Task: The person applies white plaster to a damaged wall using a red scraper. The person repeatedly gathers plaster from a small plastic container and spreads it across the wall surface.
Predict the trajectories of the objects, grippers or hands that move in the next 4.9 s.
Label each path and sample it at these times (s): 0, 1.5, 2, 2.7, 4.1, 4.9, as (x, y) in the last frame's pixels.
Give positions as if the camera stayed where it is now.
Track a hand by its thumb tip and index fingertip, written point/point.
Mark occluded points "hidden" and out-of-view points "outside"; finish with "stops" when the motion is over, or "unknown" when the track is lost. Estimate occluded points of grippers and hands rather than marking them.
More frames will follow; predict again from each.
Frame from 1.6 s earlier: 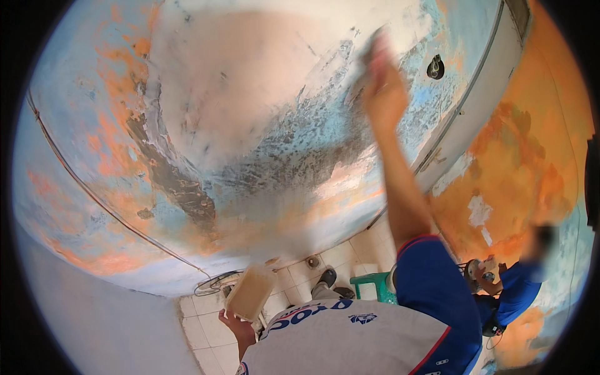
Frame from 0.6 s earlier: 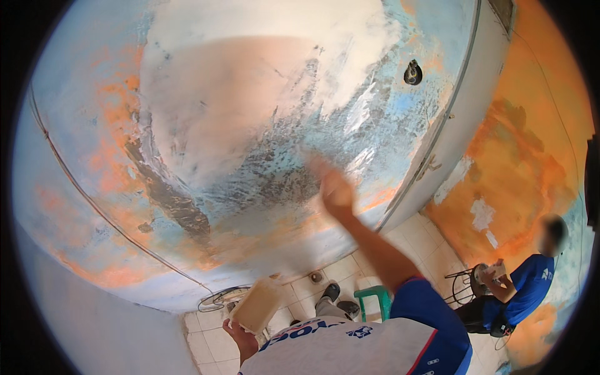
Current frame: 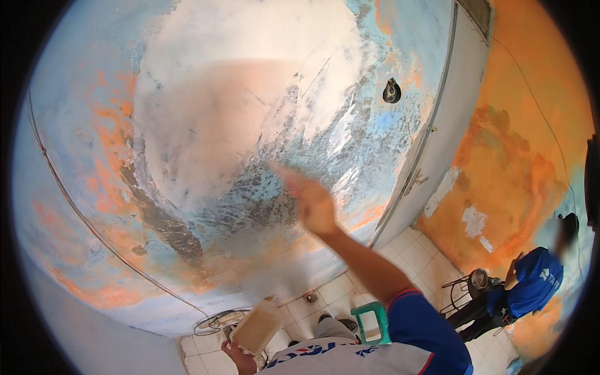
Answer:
red plastic scraper: (288, 177) (272, 217) (257, 222) (319, 303) (261, 331) (276, 334)
small plastic plaster container: (256, 327) (298, 357) (292, 361) (280, 315) (259, 331) (258, 328)
left hand: (238, 342)/(229, 340) outside outside (262, 338)/(235, 330) (239, 333)/(207, 316) (232, 326)/(204, 312)
right hand: (308, 185)/(299, 169) (289, 220)/(281, 213) (276, 226)/(268, 216) (338, 298)/(330, 297) (276, 328)/(265, 327) (289, 332)/(276, 331)

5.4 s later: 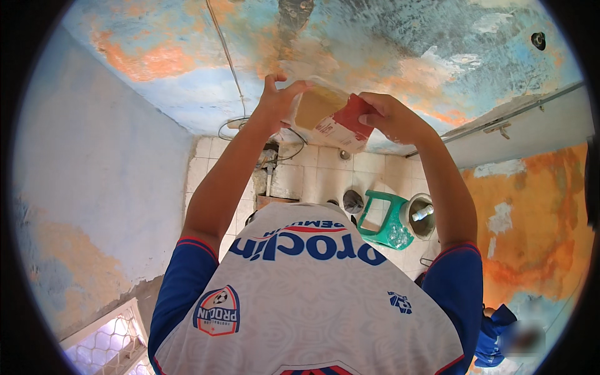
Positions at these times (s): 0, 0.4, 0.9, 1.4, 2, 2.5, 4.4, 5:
red plastic scraper: (347, 123) (394, 94) (496, 53) hidden hidden (459, 30) (367, 28) (372, 27)
small plastic plaster container: (322, 108) (321, 128) (319, 132) (287, 121) (267, 119) (259, 117) (261, 127) (270, 142)
left hand: (309, 85)/(286, 80) (290, 109)/(282, 107) (287, 137)/(289, 140) (269, 128)/(274, 131) (247, 121)/(253, 127) (243, 117)/(244, 120) (245, 130)/(244, 135) (254, 155)/(250, 158)
right hand: (367, 119)/(355, 107) (406, 103)/(398, 89) (508, 67)/(506, 57) unknown

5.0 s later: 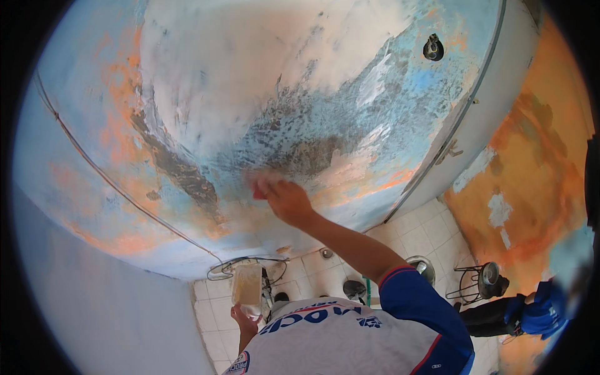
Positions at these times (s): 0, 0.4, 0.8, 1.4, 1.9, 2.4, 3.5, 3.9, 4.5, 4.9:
red plastic scraper: (262, 183) (409, 5) (277, 157) (291, 233) (337, 286) (394, 308) (427, 294) (437, 300) (445, 292) (438, 297)
small plastic plaster container: (247, 288) (249, 298) (254, 292) (275, 269) (328, 286) (383, 297) (429, 292) (431, 299) (427, 293) (430, 293)
left hand: (237, 304)/(236, 305) (242, 314)/(238, 317) (245, 307)/(239, 309) (261, 288)/(256, 287) (309, 288)/(300, 274) (368, 305)/(357, 282) (418, 291)/(400, 277) (426, 292)/(408, 276) stops
right hand: (274, 181)/(267, 169) (399, 20)/(397, 5) (293, 155)/(282, 145) (303, 235)/(297, 228) (351, 287)/(341, 285) (403, 306)/(394, 305) (435, 293)/(429, 290) (445, 297)/(439, 294) (453, 291)/(448, 288) (446, 295)/(440, 292)

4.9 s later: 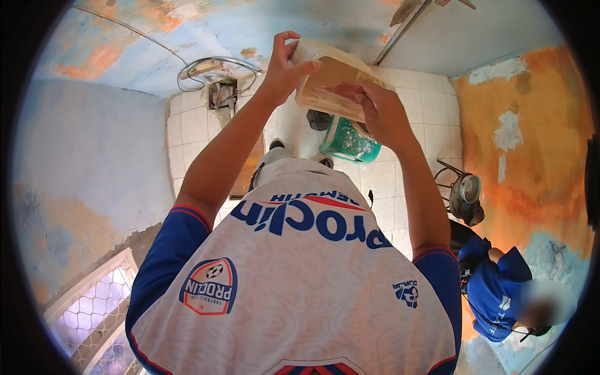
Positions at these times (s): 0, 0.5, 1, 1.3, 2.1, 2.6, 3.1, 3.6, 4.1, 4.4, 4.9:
red plastic scraper: (347, 93) (349, 91) (377, 50) (329, 33) hidden hidden hidden outside hidden outside outside
small plastic plaster container: (339, 82) (339, 72) (295, 87) (258, 100) (198, 100) (188, 72) (191, 70) (183, 66) (176, 66) stops
left hand: (318, 64)/(301, 37) (319, 63)/(298, 27) (250, 84)/(247, 77) (222, 107)/(224, 108) (178, 116)/(179, 119) (167, 89)/(166, 92) (168, 82)/(166, 85) (161, 75)/(160, 77) (154, 76)/(154, 79) (153, 78)/(154, 79) (157, 81)/(157, 83)
right hand: (362, 96)/(354, 88) (369, 96)/(362, 88) (396, 65)/(390, 47) (336, 38)/(335, 26) unknown

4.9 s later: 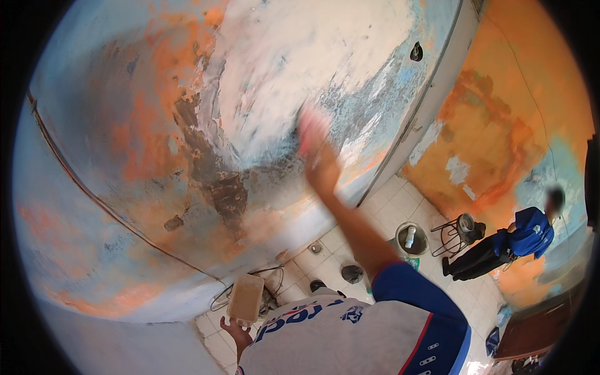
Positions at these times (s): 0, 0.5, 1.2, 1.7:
red plastic scraper: (312, 129) (416, 25) (412, 32) (293, 171)
right hand: (310, 148)/(308, 135) (412, 40)/(412, 31) (416, 46)/(413, 39) (305, 186)/(296, 177)

